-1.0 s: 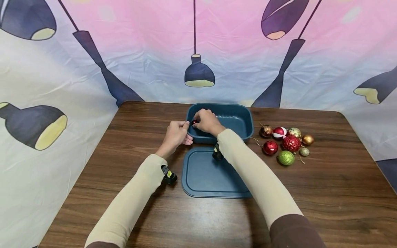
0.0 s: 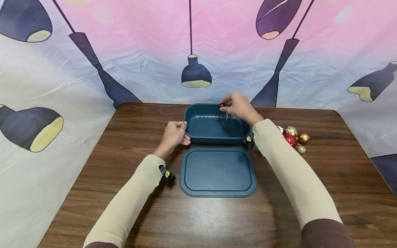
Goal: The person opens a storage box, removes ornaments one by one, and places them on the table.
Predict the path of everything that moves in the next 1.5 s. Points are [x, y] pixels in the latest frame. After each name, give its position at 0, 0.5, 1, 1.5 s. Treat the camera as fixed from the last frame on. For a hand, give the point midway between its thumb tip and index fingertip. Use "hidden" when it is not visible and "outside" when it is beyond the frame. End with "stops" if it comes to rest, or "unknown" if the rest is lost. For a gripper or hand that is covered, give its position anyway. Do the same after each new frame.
small shiny red ball ornament: [222, 106] [246, 100] [276, 113] [298, 134]
right hand: [215, 107] [240, 101] [270, 115] [292, 133]

